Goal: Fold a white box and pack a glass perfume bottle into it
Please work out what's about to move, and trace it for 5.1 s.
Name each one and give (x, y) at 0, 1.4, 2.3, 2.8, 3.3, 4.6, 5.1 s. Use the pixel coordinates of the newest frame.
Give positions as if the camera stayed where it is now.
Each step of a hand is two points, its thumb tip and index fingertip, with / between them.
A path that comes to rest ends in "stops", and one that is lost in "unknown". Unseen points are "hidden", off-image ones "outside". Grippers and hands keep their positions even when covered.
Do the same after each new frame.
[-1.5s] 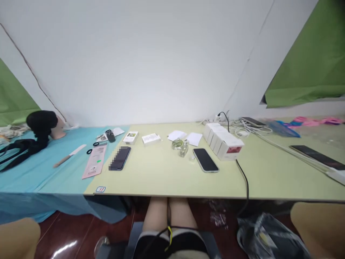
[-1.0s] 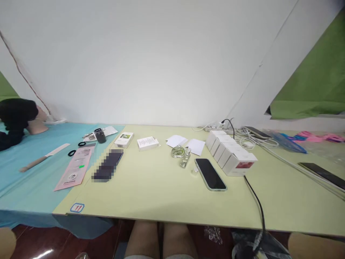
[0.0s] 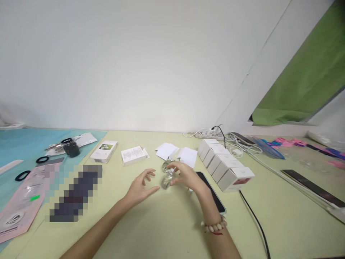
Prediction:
round glass perfume bottle: (167, 180) (151, 183) (153, 175) (154, 170) stops
white perfume box with printed text: (134, 155) (134, 155) (135, 161) (128, 160) (125, 163) stops
left hand: (158, 189)/(155, 173) (157, 191)/(158, 173) (135, 171)/(132, 157) (130, 164)/(124, 154) (151, 182)/(147, 163) unknown
right hand: (172, 185)/(168, 169) (153, 182)/(150, 170) (148, 185)/(151, 167) (163, 168)/(164, 158) (187, 166)/(189, 156) unknown

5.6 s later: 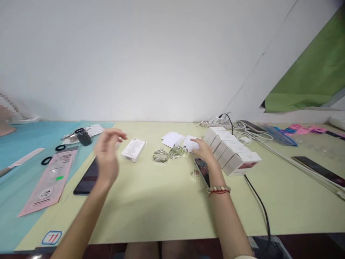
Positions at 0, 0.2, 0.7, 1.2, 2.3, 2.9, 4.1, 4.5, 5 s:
smartphone in a pale case: (204, 172) (204, 172) (211, 176) (210, 176) (211, 167) (168, 211) (115, 169) stops
right hand: (196, 148)/(192, 138) (200, 151)/(200, 142) (208, 190)/(219, 171) (206, 183)/(222, 171) (207, 170)/(218, 162) (176, 233)/(174, 199) (174, 140)/(172, 138) (159, 162)/(160, 149) (197, 147)/(205, 143)

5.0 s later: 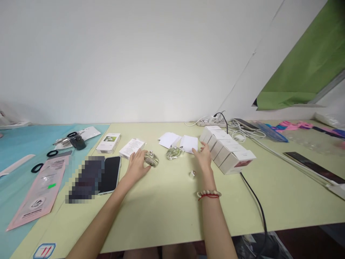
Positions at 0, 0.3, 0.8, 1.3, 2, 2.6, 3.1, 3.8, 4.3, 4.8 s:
white folding cardboard insert: (189, 144) (189, 144) (197, 132) (187, 128) (152, 161) (152, 157) (151, 162) (153, 167) (152, 166) (152, 164)
left hand: (149, 165)/(148, 154) (156, 167)/(148, 157) (154, 169)/(151, 155) (149, 154)/(142, 143) (148, 153)/(147, 145) (133, 147)/(141, 141) (142, 147)/(141, 141) (140, 150)/(146, 149) (139, 150)/(146, 147) (140, 151)/(146, 146)
right hand: (194, 147)/(201, 143) (194, 150)/(203, 148) (205, 141)/(208, 136) (202, 140)/(201, 137) (163, 151)/(162, 138) (153, 154)/(155, 139) (149, 159)/(156, 136) (154, 150)/(154, 148) (154, 152)/(152, 149) (155, 150)/(155, 148)

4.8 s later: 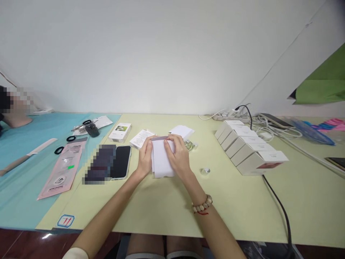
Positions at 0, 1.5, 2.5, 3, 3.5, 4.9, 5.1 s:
white perfume box with printed text: (141, 138) (141, 138) (141, 138) (141, 138) (141, 138) (152, 151) (161, 154)
white folding cardboard insert: (163, 157) (161, 157) (162, 161) (150, 150) (157, 157) (198, 138) (203, 138)
left hand: (151, 142)/(158, 137) (149, 140)/(157, 138) (153, 144)/(160, 140) (139, 133)/(144, 131) unknown
right hand: (167, 142)/(167, 140) (163, 146)/(163, 140) (164, 145)/(163, 139) (166, 147)/(169, 131) (155, 163)/(171, 144) (177, 143)/(198, 133) (186, 143)/(208, 132)

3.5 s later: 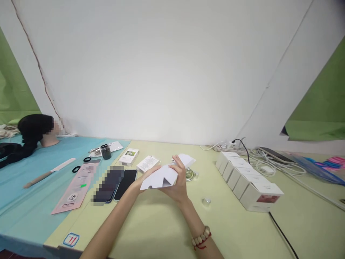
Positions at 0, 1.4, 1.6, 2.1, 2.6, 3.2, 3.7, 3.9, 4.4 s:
white perfume box with printed text: (147, 164) (156, 172) (163, 176) (167, 180) (167, 180) (166, 181) stops
white folding cardboard insert: (160, 178) (193, 164) (197, 165) (194, 164) (187, 165) (177, 163) stops
right hand: (159, 183)/(171, 166) (176, 167)/(193, 160) (183, 167)/(201, 160) (183, 165)/(193, 158) (184, 171)/(181, 162) (167, 171)/(186, 159) (167, 171)/(184, 160) (168, 171)/(183, 161) (165, 172)/(182, 164)

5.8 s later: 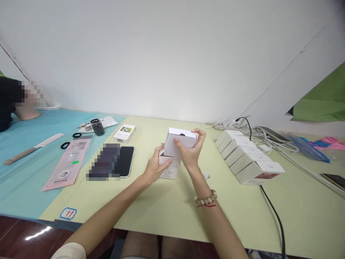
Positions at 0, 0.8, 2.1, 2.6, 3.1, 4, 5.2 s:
round glass perfume bottle: hidden hidden hidden (168, 152) (168, 152) (170, 161) (171, 145)
white perfume box with printed text: (169, 165) (169, 162) (165, 154) (158, 152) (152, 151) (153, 151) (169, 161)
white folding cardboard insert: (180, 142) (175, 148) hidden hidden hidden hidden hidden
left hand: (171, 160)/(164, 148) (171, 162)/(162, 146) (158, 152)/(160, 152) unknown
right hand: (176, 139)/(192, 133) (173, 147)/(179, 146) (183, 141)/(179, 140) (189, 149)/(187, 140) (191, 154)/(188, 145) (170, 164)/(168, 157) (173, 146)/(170, 133)

